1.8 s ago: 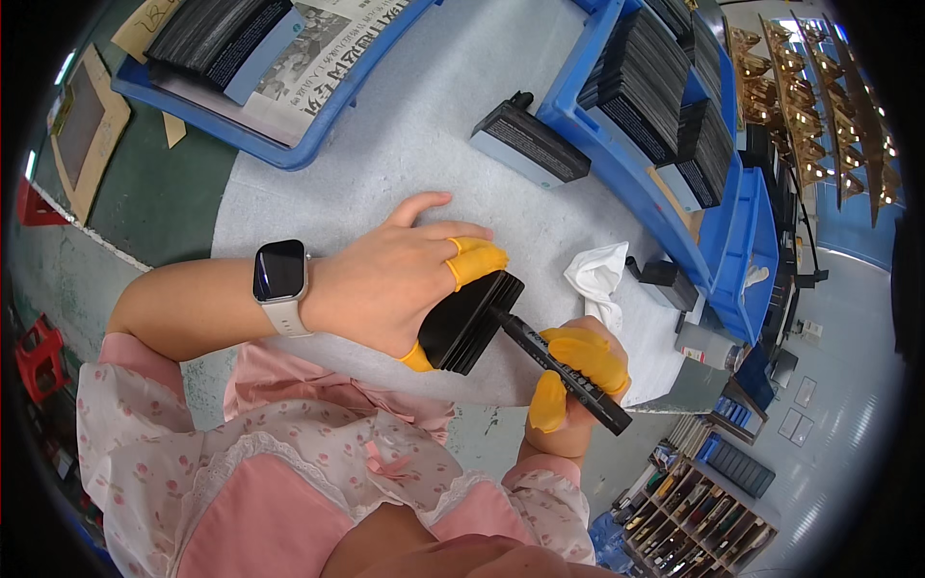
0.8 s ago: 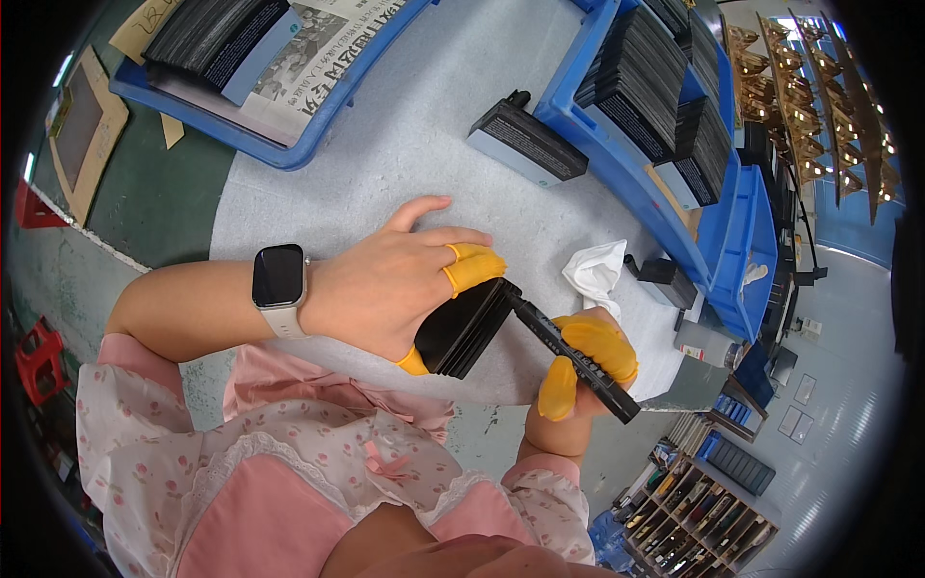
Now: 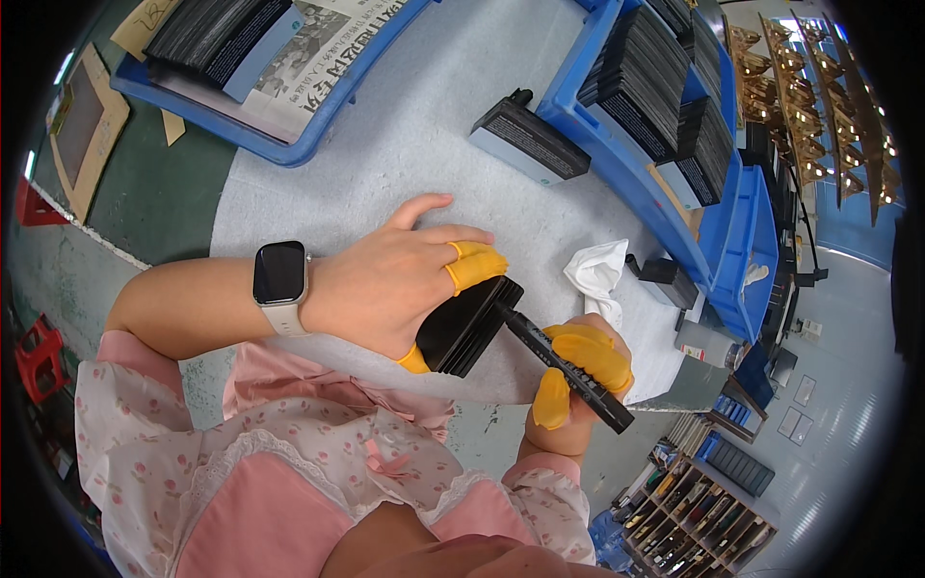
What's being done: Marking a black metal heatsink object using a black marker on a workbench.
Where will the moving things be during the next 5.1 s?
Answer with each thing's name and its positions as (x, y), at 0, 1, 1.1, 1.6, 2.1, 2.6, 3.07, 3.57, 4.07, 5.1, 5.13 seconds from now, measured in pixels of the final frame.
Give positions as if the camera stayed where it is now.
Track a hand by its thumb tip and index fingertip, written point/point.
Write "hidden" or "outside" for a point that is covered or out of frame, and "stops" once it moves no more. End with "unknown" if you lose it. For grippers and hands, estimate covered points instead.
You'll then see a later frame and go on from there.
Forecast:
stack of thin black plates (heatsink-like): (470, 327) (470, 327) (470, 326) (469, 323) (471, 325) (465, 319) (459, 314) (450, 294) stops
black marker pen: (567, 368) (540, 404) (532, 411) (524, 415) (523, 433) (513, 431) (584, 330) (537, 282) stops
right hand: (551, 381)/(560, 342) (539, 401)/(547, 350) (530, 407)/(526, 360) (535, 424)/(523, 380) (494, 462)/(499, 433) (486, 437)/(497, 414) (492, 376)/(543, 324) (431, 361)/(491, 246) (424, 350)/(485, 246) (422, 344)/(483, 272) (422, 344)/(485, 272)

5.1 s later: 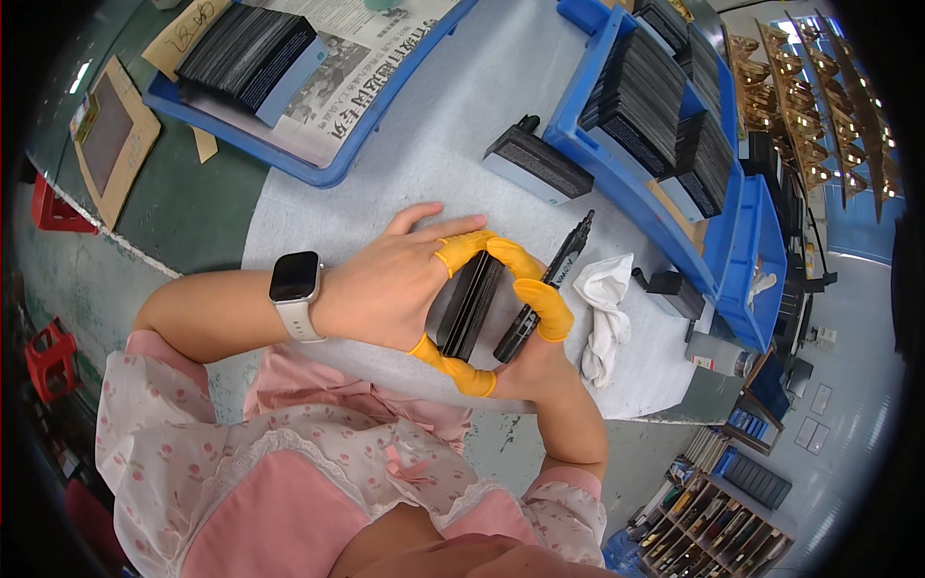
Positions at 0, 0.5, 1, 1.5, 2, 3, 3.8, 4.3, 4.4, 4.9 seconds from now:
black marker pen: (545, 288) (552, 289) (555, 291) (557, 291) (558, 291) (572, 294) (593, 348) (580, 345) (578, 345) (581, 338)
right hand: (440, 353)/(498, 283) (446, 357)/(495, 273) (456, 356)/(505, 285) (458, 359)/(511, 284) (461, 360)/(521, 280) (460, 369)/(532, 266) (542, 336)/(581, 315) (529, 335)/(551, 316) (529, 335)/(550, 314) (535, 324)/(562, 305)

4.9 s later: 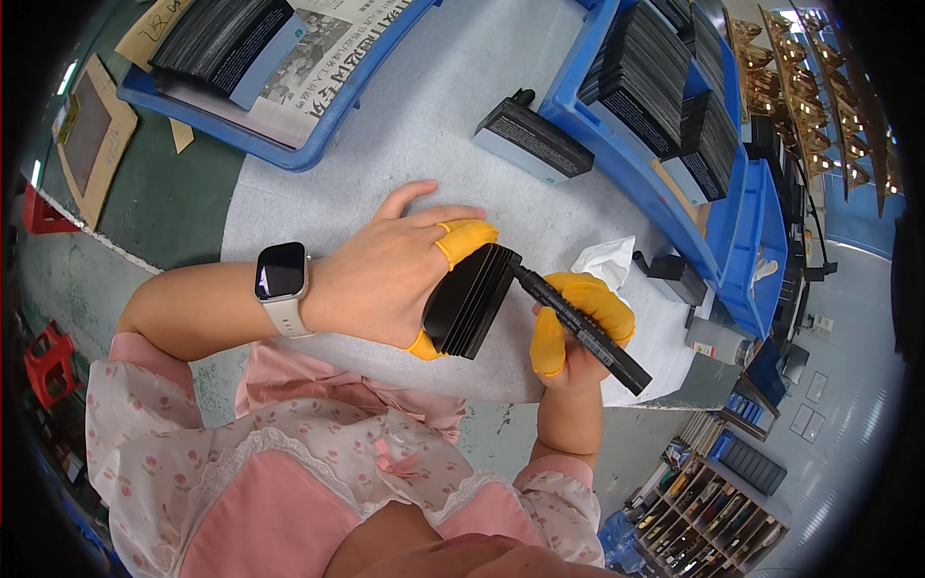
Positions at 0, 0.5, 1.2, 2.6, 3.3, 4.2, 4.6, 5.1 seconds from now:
black marker pen: (581, 328) (576, 344) (566, 362) (547, 387) (542, 410) (552, 388) (544, 402) (532, 417)
right hand: (532, 312)/(561, 293) (527, 330)/(545, 316) (515, 355)/(535, 339) (487, 382)/(511, 359) (509, 415)/(505, 379) (496, 416)/(515, 366) (493, 401)/(515, 369) (504, 410)/(502, 379)

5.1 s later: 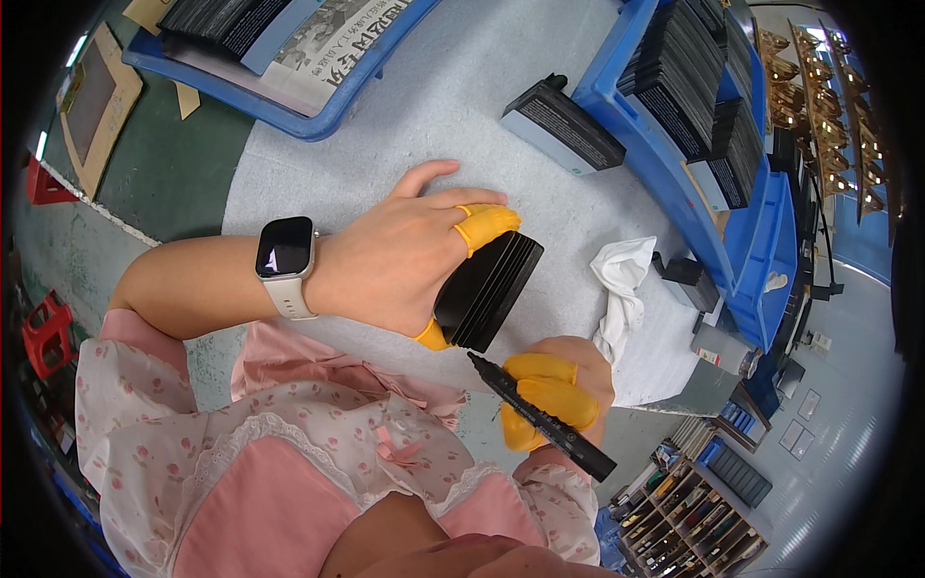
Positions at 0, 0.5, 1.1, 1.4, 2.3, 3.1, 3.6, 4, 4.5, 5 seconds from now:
stack of thin black plates (heatsink-like): (488, 290) (488, 289) (485, 310) stops
black marker pen: (542, 416) (549, 410) (599, 343) (599, 333) (583, 360) (575, 371) (569, 377) (553, 399) (550, 400) (528, 427)
right hand: (514, 408)/(513, 375) (519, 404)/(517, 373) (538, 329)/(580, 305) (541, 317)/(581, 299) (515, 351)/(560, 324) (509, 358)/(544, 339) (506, 371)/(538, 344) (513, 404)/(527, 357) (500, 420)/(518, 369) (489, 412)/(496, 394)

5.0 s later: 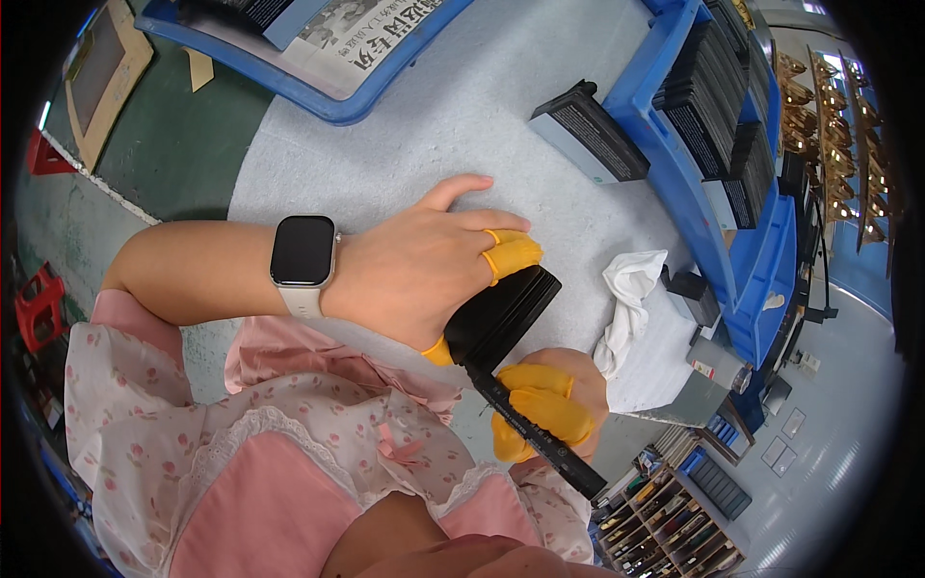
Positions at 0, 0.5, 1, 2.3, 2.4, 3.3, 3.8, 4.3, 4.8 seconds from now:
black marker pen: (535, 432) (536, 438) (543, 432) (596, 386) (597, 380) (610, 355) (598, 375) (610, 364) (604, 372)
right hand: (497, 416)/(505, 398) (497, 417)/(510, 404) (510, 421)/(516, 398) (534, 354)/(561, 340) (537, 350)/(570, 335) (560, 329)/(605, 318) (540, 351)/(586, 334) (551, 335)/(599, 318) (546, 343)/(594, 327)

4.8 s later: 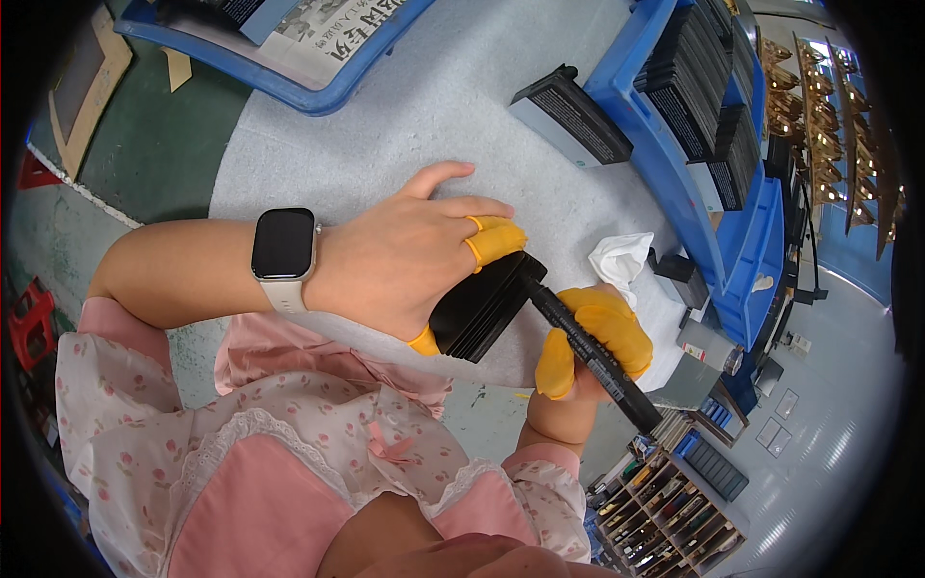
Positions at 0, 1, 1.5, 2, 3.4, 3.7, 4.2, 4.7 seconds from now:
stack of thin black plates (heatsink-like): (487, 306) (484, 304) (487, 304) (485, 305) (467, 258) stops
black marker pen: (593, 355) (559, 388) (560, 395) (575, 375) (546, 258) (549, 260) (553, 264) (544, 258)
left hand: (448, 327)/(505, 249) (441, 324)/(505, 245) (448, 326)/(508, 246) (448, 327)/(505, 246) (444, 314)/(512, 198) (444, 314)/(511, 204) (442, 313)/(508, 205) (449, 300)/(510, 206)
right hand: (533, 329)/(581, 310) (517, 380)/(541, 339) (533, 389)/(534, 343) (526, 362)/(569, 325) (444, 323)/(525, 230) (442, 321)/(527, 231) (446, 322)/(520, 233) (437, 322)/(524, 226)

